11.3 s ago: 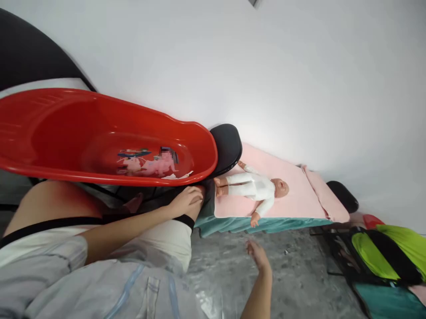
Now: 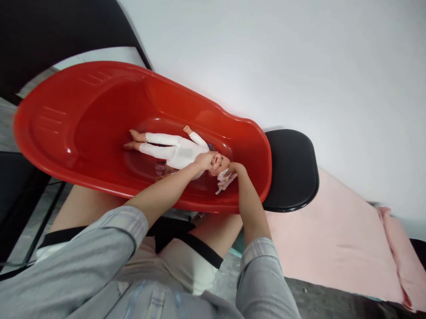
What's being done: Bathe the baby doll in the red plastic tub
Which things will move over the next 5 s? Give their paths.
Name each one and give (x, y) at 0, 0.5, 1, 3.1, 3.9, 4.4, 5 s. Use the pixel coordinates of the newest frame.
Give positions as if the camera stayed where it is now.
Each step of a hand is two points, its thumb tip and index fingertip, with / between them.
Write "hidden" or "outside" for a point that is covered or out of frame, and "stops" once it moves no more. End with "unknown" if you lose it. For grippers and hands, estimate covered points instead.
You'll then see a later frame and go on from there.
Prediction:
small white washcloth: hidden (223, 182) (231, 153) (208, 162) (207, 164) (208, 162) (209, 161)
left hand: (213, 169)/(219, 155) (214, 168)/(219, 153) (215, 170)/(218, 150) (211, 162)/(210, 152) (210, 163)/(210, 160) (209, 157)/(209, 155) (206, 158)/(207, 157)

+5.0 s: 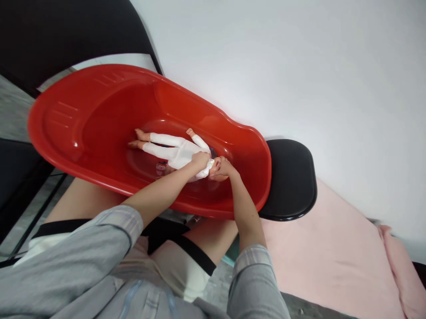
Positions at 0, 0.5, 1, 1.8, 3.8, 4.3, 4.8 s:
small white washcloth: (209, 165) (210, 159) (213, 162) (211, 158) (206, 181) (204, 175) (210, 194)
left hand: (207, 162)/(208, 161) (208, 155)/(210, 150) (211, 166)/(213, 158) (209, 156)/(205, 151) (208, 180)/(215, 177) unknown
right hand: (211, 178)/(217, 161) (211, 177)/(215, 164) (212, 178)/(214, 162) (212, 178)/(216, 161) (211, 162)/(213, 149) (205, 171)/(201, 162) (207, 200)/(204, 192)

